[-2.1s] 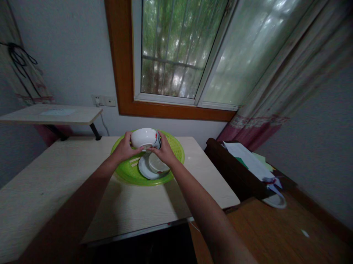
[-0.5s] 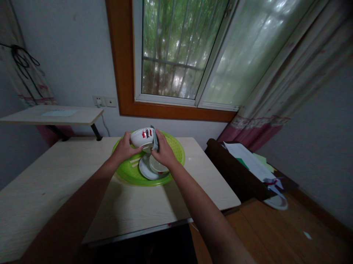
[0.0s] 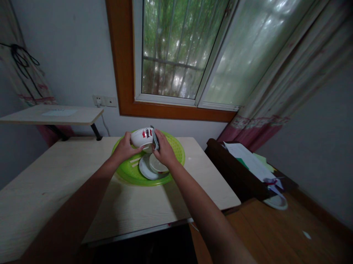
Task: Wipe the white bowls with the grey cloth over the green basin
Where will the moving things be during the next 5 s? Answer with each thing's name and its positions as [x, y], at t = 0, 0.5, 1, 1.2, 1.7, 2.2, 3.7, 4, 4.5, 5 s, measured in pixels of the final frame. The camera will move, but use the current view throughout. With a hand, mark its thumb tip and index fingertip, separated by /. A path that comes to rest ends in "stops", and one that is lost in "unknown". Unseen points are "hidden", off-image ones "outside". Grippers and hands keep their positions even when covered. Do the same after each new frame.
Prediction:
grey cloth: [155, 140] [149, 138] [150, 143] [150, 139] [154, 139] [154, 142] [146, 138] [146, 136] [156, 138] [158, 139]
right hand: [154, 147]/[155, 130] [148, 153]/[140, 140] [148, 151]/[147, 134] [145, 155]/[139, 140] [152, 147]/[153, 131] [151, 148]/[152, 132] [151, 151]/[141, 141] [152, 151]/[143, 142] [153, 147]/[155, 133] [148, 149]/[158, 132]

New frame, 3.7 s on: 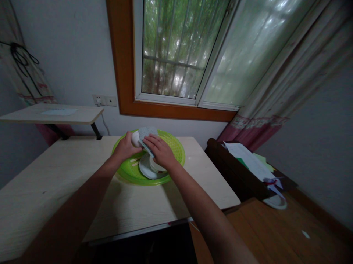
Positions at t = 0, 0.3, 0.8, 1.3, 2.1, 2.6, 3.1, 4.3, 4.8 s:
grey cloth: [147, 137] [147, 135] [157, 138] [158, 139] [153, 139] [148, 138] stops
right hand: [152, 150]/[142, 141] [153, 150]/[143, 142] [153, 146]/[155, 132] [148, 148]/[158, 131] [151, 149]/[154, 131] [151, 150]/[144, 137] [152, 147]/[154, 130] [150, 153]/[144, 138] [153, 149]/[151, 132]

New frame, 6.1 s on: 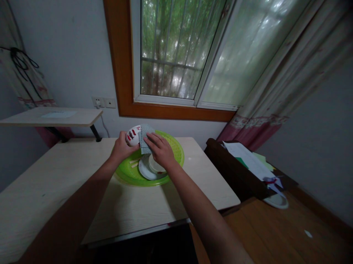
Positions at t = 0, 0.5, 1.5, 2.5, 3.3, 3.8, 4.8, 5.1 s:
left hand: [140, 144]/[130, 137] [141, 146]/[131, 138] [140, 146]/[130, 138] [141, 148]/[131, 138] [141, 150]/[137, 137] stops
right hand: [153, 148]/[144, 138] [151, 150]/[151, 132] [153, 151]/[146, 136] [148, 150]/[154, 131] [148, 151]/[148, 134] stops

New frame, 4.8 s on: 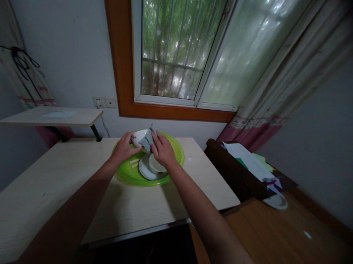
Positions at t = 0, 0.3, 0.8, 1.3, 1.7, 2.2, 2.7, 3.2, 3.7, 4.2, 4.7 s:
right hand: [152, 145]/[152, 132] [151, 150]/[149, 133] [149, 151]/[149, 133] [145, 155]/[140, 142] [148, 153]/[141, 143] [150, 148]/[152, 131] [150, 148]/[153, 131] [148, 152]/[145, 137] [148, 149]/[157, 129] [149, 149]/[157, 130] [154, 148]/[151, 132]

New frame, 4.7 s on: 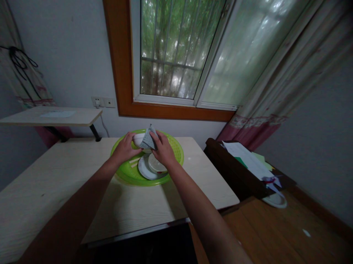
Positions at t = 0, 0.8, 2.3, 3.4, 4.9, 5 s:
right hand: [153, 148]/[150, 132] [150, 149]/[148, 133] [150, 151]/[141, 141] [147, 148]/[156, 130] stops

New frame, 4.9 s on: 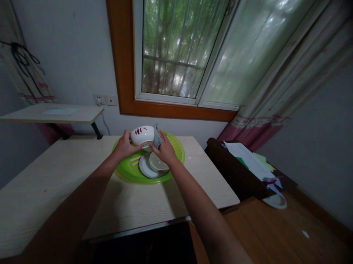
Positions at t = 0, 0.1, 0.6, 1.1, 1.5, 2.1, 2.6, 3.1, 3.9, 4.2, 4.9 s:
grey cloth: [157, 136] [157, 136] [157, 136] [157, 139] [154, 138] [154, 137] [153, 137] [153, 138] [157, 144] stops
left hand: [143, 146]/[134, 136] [144, 146]/[134, 136] [143, 146]/[134, 136] [144, 148]/[138, 135] [143, 148]/[138, 136] [144, 146]/[135, 136] [145, 146]/[135, 137] [140, 141]/[129, 133] [140, 148]/[138, 137] [141, 148]/[139, 136] [137, 130]/[145, 134]
right hand: [151, 145]/[155, 130] [150, 146]/[155, 129] [149, 145]/[155, 129] [147, 148]/[156, 131] [150, 147]/[154, 131] [150, 147]/[155, 129] [150, 147]/[153, 130] [150, 146]/[153, 131] [154, 147]/[154, 134] [155, 146]/[153, 135] [152, 155]/[148, 138]

